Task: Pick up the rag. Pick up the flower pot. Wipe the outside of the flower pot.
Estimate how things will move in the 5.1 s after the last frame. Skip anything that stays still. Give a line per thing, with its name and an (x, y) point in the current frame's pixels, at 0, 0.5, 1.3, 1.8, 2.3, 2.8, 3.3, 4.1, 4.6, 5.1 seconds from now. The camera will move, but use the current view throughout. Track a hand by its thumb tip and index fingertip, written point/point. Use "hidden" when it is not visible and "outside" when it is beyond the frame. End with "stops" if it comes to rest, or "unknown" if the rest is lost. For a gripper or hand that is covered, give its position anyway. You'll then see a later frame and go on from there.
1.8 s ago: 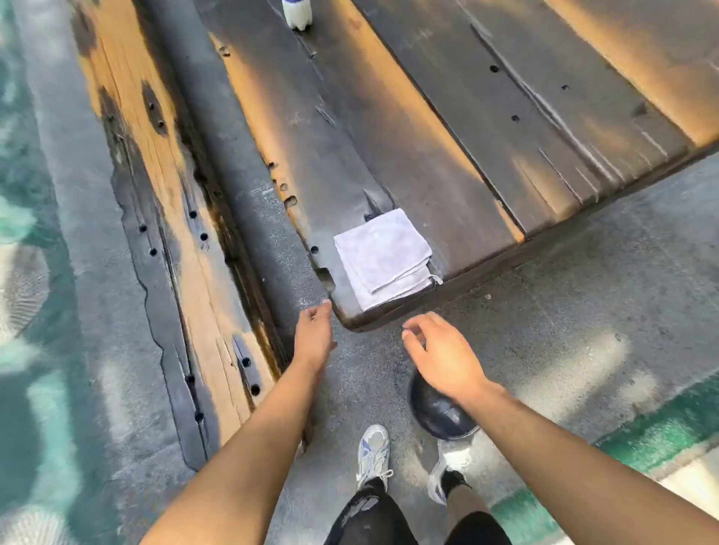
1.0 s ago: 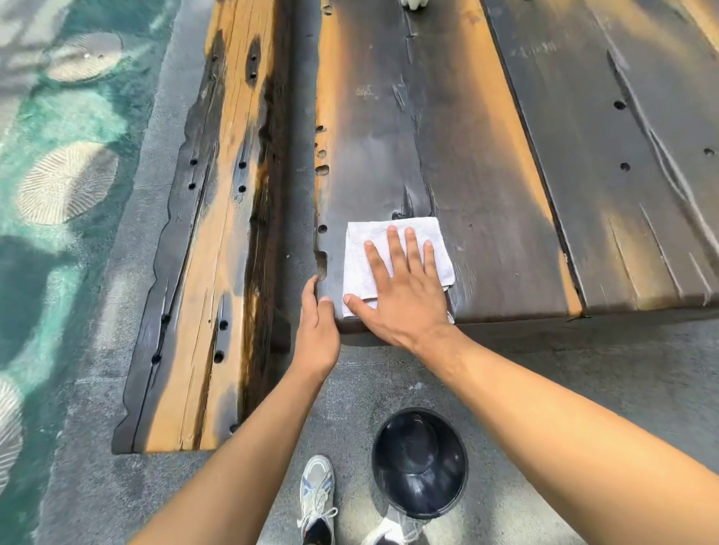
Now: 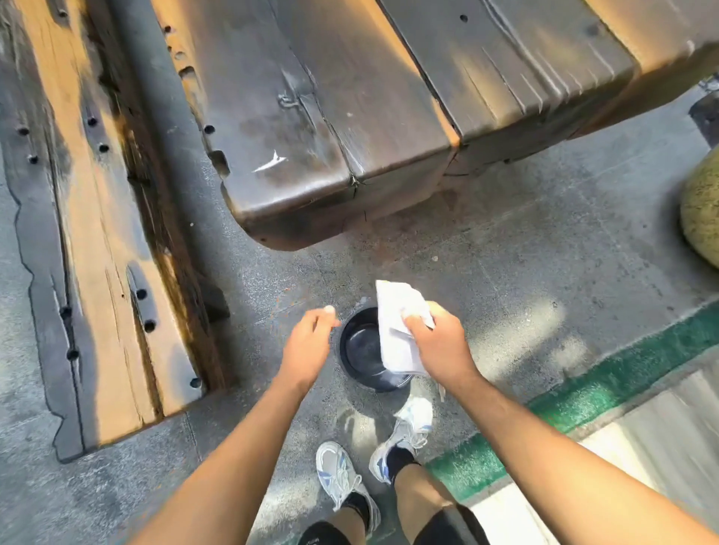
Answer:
white rag: (401, 324) (448, 411) (473, 338) (439, 336) (425, 337) (388, 349) (381, 366) (437, 362) (390, 365) (387, 370)
black ribbed plastic flower pot: (368, 351) (368, 351) (368, 351) (368, 351) (366, 355) (386, 368) (392, 368) (389, 363) (391, 372) (398, 369)
left hand: (334, 308)/(344, 321) (431, 406)/(428, 396) (461, 364)/(465, 343) (429, 342)/(407, 330) (400, 353)/(397, 351) (362, 365)/(376, 365) (373, 347)/(386, 354) (367, 345)/(382, 358) (371, 345)/(388, 357) (370, 348)/(380, 356)
right hand: (409, 314)/(409, 320) (456, 415)/(441, 386) (465, 340)/(460, 334) (443, 328)/(437, 325) (427, 329)/(424, 326) (394, 349)/(387, 343) (391, 370)/(378, 359) (445, 372)/(436, 362) (397, 365)/(390, 357) (395, 372)/(387, 364)

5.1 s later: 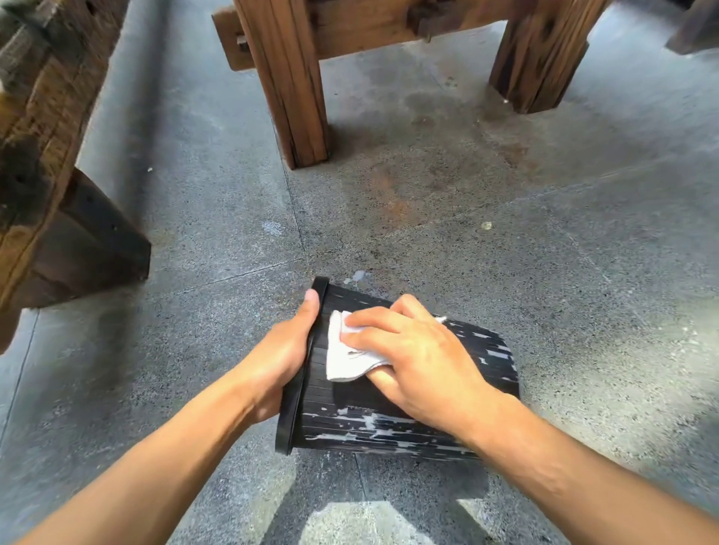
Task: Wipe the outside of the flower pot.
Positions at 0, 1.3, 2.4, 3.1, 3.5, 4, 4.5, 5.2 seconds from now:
white rag: (353, 351) (333, 309) (515, 383) (328, 341) (442, 325) (502, 329) (340, 345) (493, 310)
black ribbed plastic flower pot: (393, 376) (373, 347) (384, 387) (381, 352) (362, 360) (377, 364) (383, 367) (384, 367)
left hand: (315, 287)/(350, 329) (318, 257)/(353, 295) (314, 311)/(339, 328) (309, 280)/(347, 301) (295, 287)/(324, 307) (297, 303)/(334, 305) (312, 286)/(355, 311) (316, 289)/(348, 304)
right hand: (376, 360)/(359, 340) (341, 330)/(339, 295) (511, 372)/(516, 368) (312, 348)/(331, 323) (438, 322)/(452, 316) (495, 312)/(504, 321) (330, 341)/(343, 327) (490, 295)/(499, 304)

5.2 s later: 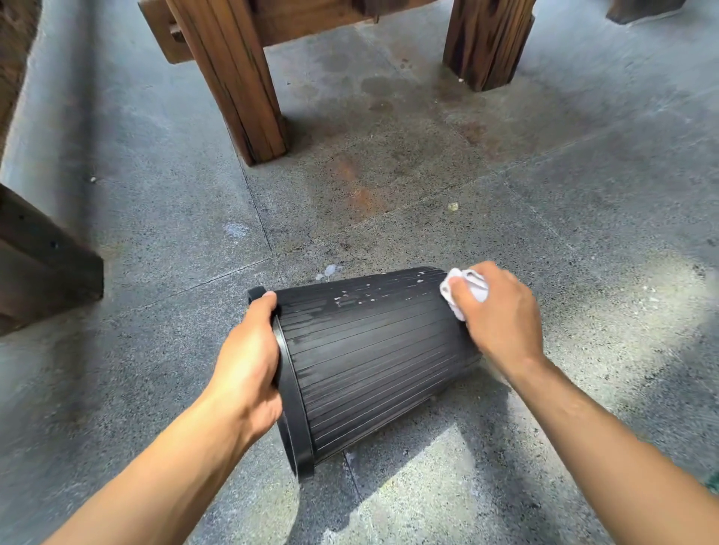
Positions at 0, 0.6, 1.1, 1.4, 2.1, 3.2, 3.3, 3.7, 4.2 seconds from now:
white rag: (464, 291) (455, 311) (319, 350) (430, 301) (394, 317) (483, 297) (470, 301) (324, 346) (415, 306)
black ribbed plastic flower pot: (362, 362) (363, 364) (359, 361) (348, 368) (349, 376) (376, 390) (376, 393) (360, 360) (338, 366)
left hand: (280, 290)/(315, 302) (285, 305)/(318, 308) (279, 288)/(328, 312) (272, 293)/(314, 317) (280, 297)/(318, 307) (278, 294)/(333, 315) (280, 294)/(335, 317) (296, 294)/(345, 307) (267, 291)/(317, 312)
right hand: (460, 276)/(469, 285) (450, 304)/(456, 297) (310, 352)/(327, 335) (429, 287)/(441, 291) (393, 315)/(399, 303) (481, 281)/(491, 290) (471, 284)/(478, 291) (309, 340)/(323, 325) (420, 292)/(429, 293)

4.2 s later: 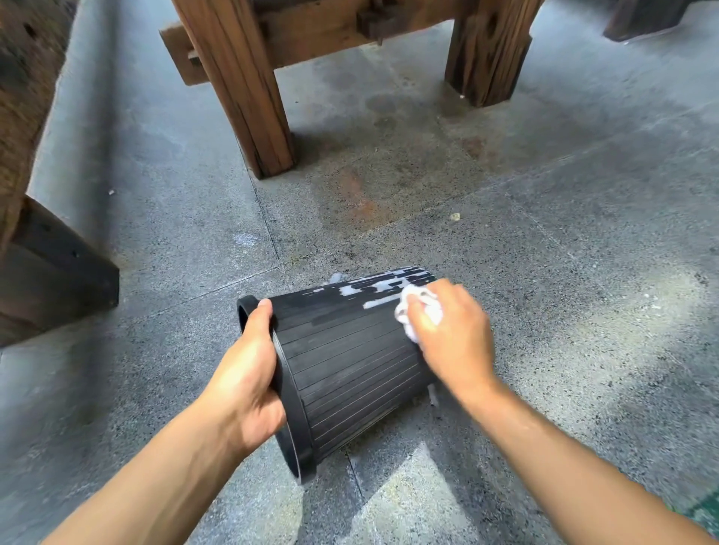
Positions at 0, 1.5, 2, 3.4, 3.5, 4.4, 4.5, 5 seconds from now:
white rag: (417, 310) (482, 318) (400, 322) (365, 340) (315, 356) (442, 312) (391, 328) (309, 339)
black ribbed plastic flower pot: (343, 365) (364, 378) (351, 391) (337, 377) (344, 369) (349, 372) (344, 374) (355, 375)
left hand: (275, 294)/(323, 314) (294, 298)/(331, 312) (288, 293)/(336, 314) (262, 285)/(329, 309) (267, 284)/(334, 319) (277, 295)/(317, 309) (280, 296)/(307, 308) (273, 304)/(308, 319)
right hand: (422, 296)/(431, 297) (483, 303)/(489, 315) (391, 315)/(393, 312) (353, 333)/(354, 339) (303, 353)/(307, 349) (434, 292)/(440, 303) (392, 312)/(396, 323) (306, 319)/(319, 316)

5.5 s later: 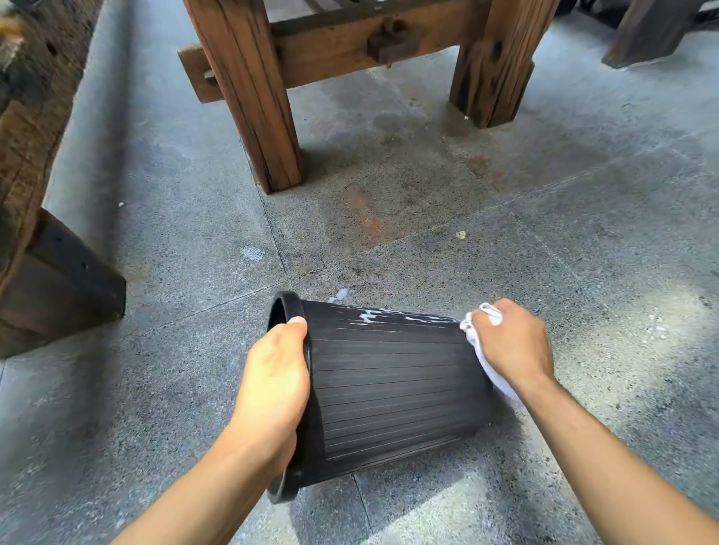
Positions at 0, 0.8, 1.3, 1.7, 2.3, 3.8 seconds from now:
white rag: (481, 335) (342, 355) (492, 337) (444, 340) (365, 339) (354, 332)
black ribbed plastic flower pot: (380, 391) (380, 390) (391, 389) (381, 415) (369, 402) (350, 388)
left hand: (302, 317)/(322, 345) (314, 319)/(350, 342) (328, 328)/(364, 351) (303, 309)/(358, 333) (287, 313)/(363, 340) (274, 322)/(326, 333)
right hand: (480, 314)/(485, 326) (336, 344)/(351, 340) (496, 316)/(501, 329) (442, 321)/(443, 333) (366, 323)/(378, 325) (350, 319)/(364, 323)

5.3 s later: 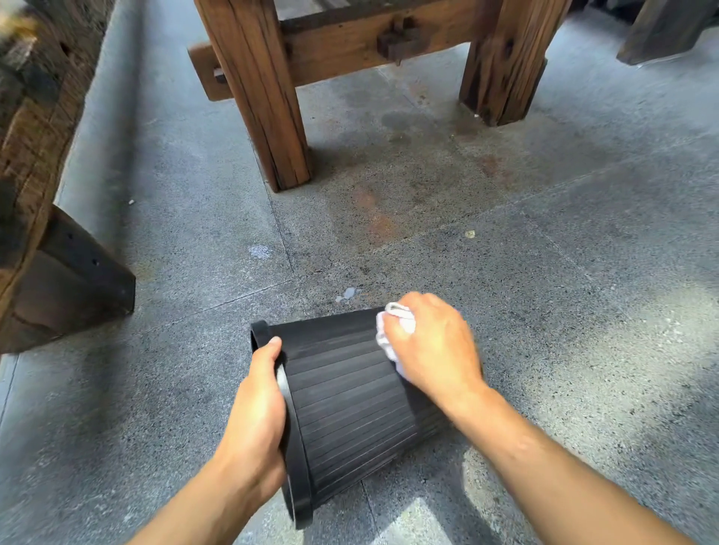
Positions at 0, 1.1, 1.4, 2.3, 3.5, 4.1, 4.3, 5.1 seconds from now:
white rag: (393, 330) (457, 326) (467, 333) (476, 383) (461, 382) (450, 414) (451, 425) (465, 388)
black ribbed plastic flower pot: (351, 405) (364, 395) (355, 404) (355, 426) (344, 419) (334, 442) (322, 453) (283, 374)
left hand: (284, 333)/(337, 349) (322, 392)/(307, 365) (294, 392)/(295, 383) (285, 414)/(293, 394) (270, 300)/(313, 356) (262, 452)/(277, 413) (251, 417)/(259, 416) (180, 345)/(211, 367)
right hand: (400, 311)/(408, 321) (443, 315)/(452, 320) (461, 300)/(464, 312) (459, 361)/(465, 361) (444, 361)/(449, 361) (430, 380)/(436, 396) (436, 384)/(433, 397) (464, 334)/(444, 348)

